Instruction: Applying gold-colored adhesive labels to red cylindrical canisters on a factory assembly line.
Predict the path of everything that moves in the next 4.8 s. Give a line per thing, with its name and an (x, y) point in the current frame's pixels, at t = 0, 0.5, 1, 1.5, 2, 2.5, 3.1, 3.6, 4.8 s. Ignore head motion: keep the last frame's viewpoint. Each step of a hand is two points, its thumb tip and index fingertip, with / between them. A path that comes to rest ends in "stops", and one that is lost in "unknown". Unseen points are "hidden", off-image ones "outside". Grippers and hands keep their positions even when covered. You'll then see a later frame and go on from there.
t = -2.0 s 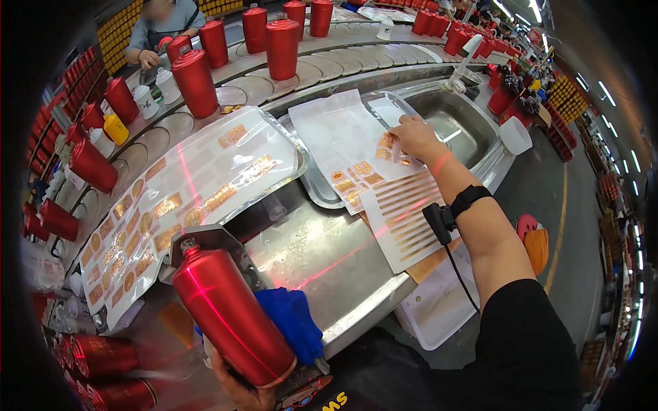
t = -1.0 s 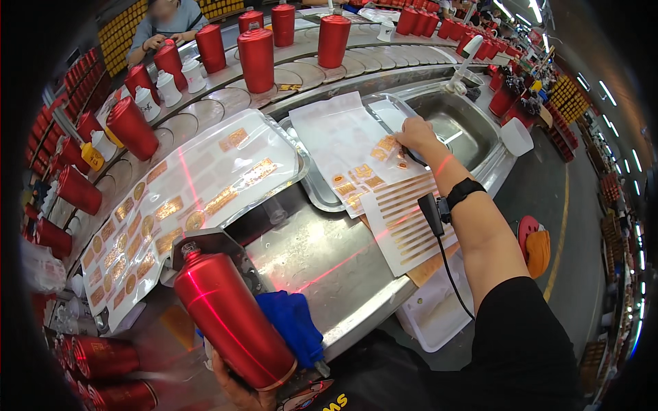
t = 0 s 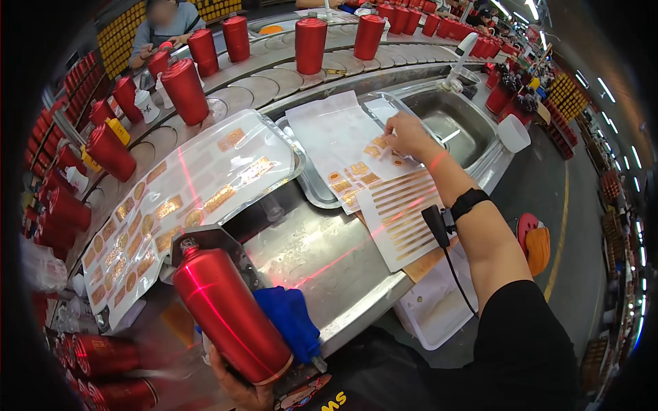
red cylindrical bottle: (230, 313) (232, 316) (220, 340) (220, 340) (220, 340) (220, 340) (220, 340) (220, 340) (219, 322)
gold character label: (381, 143) (396, 150) (400, 130) (332, 267) (339, 274) (323, 271) (324, 274) (304, 297) (216, 217)
dark green scraper: hidden hidden (435, 155) (397, 278) (389, 268) hidden hidden hidden (248, 194)
left hand: (265, 384)/(203, 344) (268, 381)/(207, 341) (261, 392)/(213, 353) (335, 288)/(319, 260) (329, 303)/(324, 295) (294, 299)/(298, 289) (307, 301)/(300, 290) (294, 306)/(285, 297) (202, 312)/(195, 274)
right hand: (387, 139)/(388, 136) (385, 135)/(389, 132) (413, 120)/(413, 120) (365, 265)/(360, 254) (359, 311)/(324, 253) (355, 256)/(354, 248) (355, 216)/(344, 188) (318, 298)/(318, 288) (218, 212)/(227, 204)

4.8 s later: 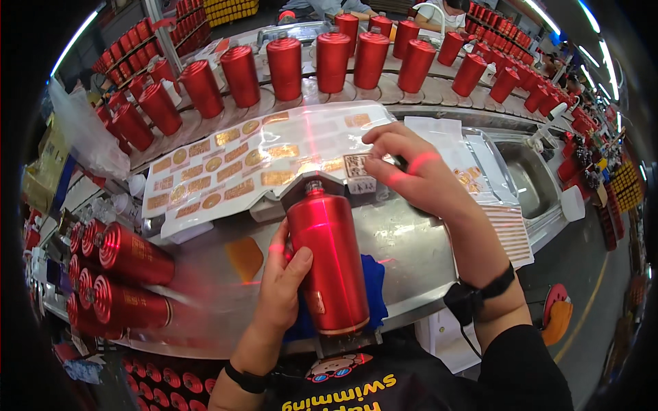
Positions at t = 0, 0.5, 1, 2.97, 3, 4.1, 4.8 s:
gold character label: (359, 173) (369, 261) (340, 256) (337, 245) stops
dark green scraper: (401, 164) (418, 239) hidden (371, 224) (371, 224) (372, 232) (365, 229)
left hand: (306, 250)/(298, 217) (300, 247)/(295, 211) (301, 249)/(293, 211) (323, 233)/(284, 202) (324, 234)/(285, 202) (330, 245)/(282, 205) (329, 246)/(281, 206)
right hand: (368, 168)/(376, 165) (378, 250)/(386, 247) (343, 245)/(353, 237) (341, 232)/(350, 219) (342, 233)/(351, 219) (343, 244)/(354, 219) (332, 241)/(350, 210)

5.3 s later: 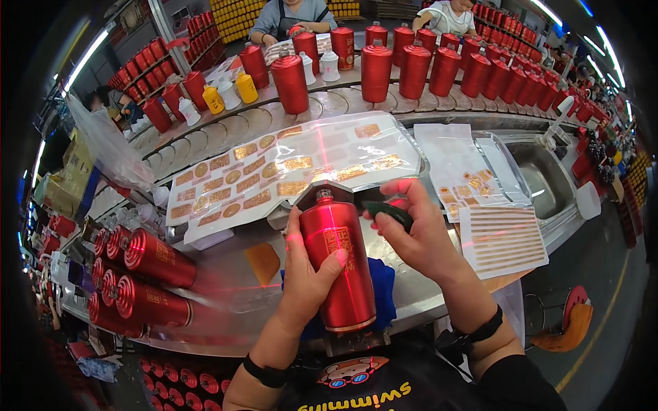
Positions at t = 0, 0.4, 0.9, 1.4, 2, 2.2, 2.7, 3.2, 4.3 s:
red cylindrical bottle: (339, 265) (339, 265) (336, 265) (336, 265) (342, 266) (348, 278) (178, 276) (178, 269) (191, 268)
gold character label: (339, 246) (333, 247) (333, 247) (340, 247) (346, 247) (354, 264) (188, 281) (181, 272) hidden
dark green scraper: (389, 214) (377, 240) (360, 275) (363, 252) (366, 225) (400, 248) (392, 227) hidden hidden
left hand: (341, 253)/(295, 211) (318, 250)/(293, 214) (287, 251)/(274, 217) (286, 233)/(287, 208) (329, 188)/(343, 193) (334, 199)/(348, 208) (145, 246)/(142, 235) (155, 245)/(139, 234) (312, 367)/(330, 331)
right hand: (378, 218)/(386, 193) (343, 249)/(342, 242) (355, 293)/(351, 281) (330, 296)/(331, 290) (354, 235)/(356, 215) (388, 247)/(394, 231) (388, 211)/(385, 199) (405, 245)/(390, 233) (391, 271)/(380, 256)

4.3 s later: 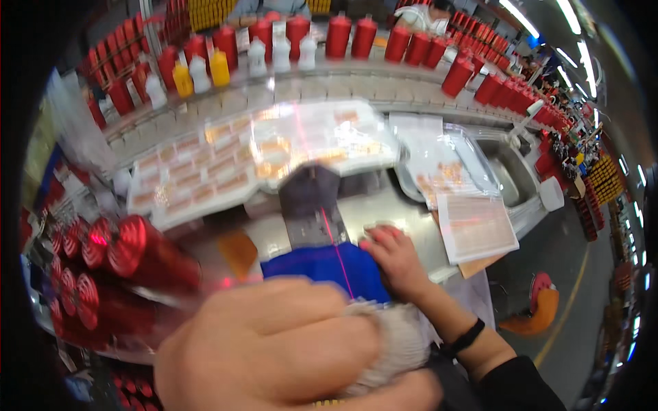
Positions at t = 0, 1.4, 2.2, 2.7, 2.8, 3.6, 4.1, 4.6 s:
dark green scraper: hidden hidden hidden hidden hidden (426, 287) (413, 270) hidden
thin-framed eyeglasses: hidden hidden hidden (514, 368) (493, 350) (362, 281) (368, 256) (394, 275)
left hand: (344, 360)/(352, 317) (347, 366)/(339, 330) (343, 367)/(327, 335) outside/(313, 377) (350, 367)/(293, 374) (350, 204)/(341, 202) (346, 203)/(332, 202) (352, 226)/(341, 216)
right hand: (373, 258)/(362, 242) (371, 258)/(362, 244) (370, 259)/(360, 245) (373, 257)/(362, 244) (374, 257)/(364, 244) (400, 307)/(394, 271) (403, 289)/(396, 284) (424, 251)/(428, 255)

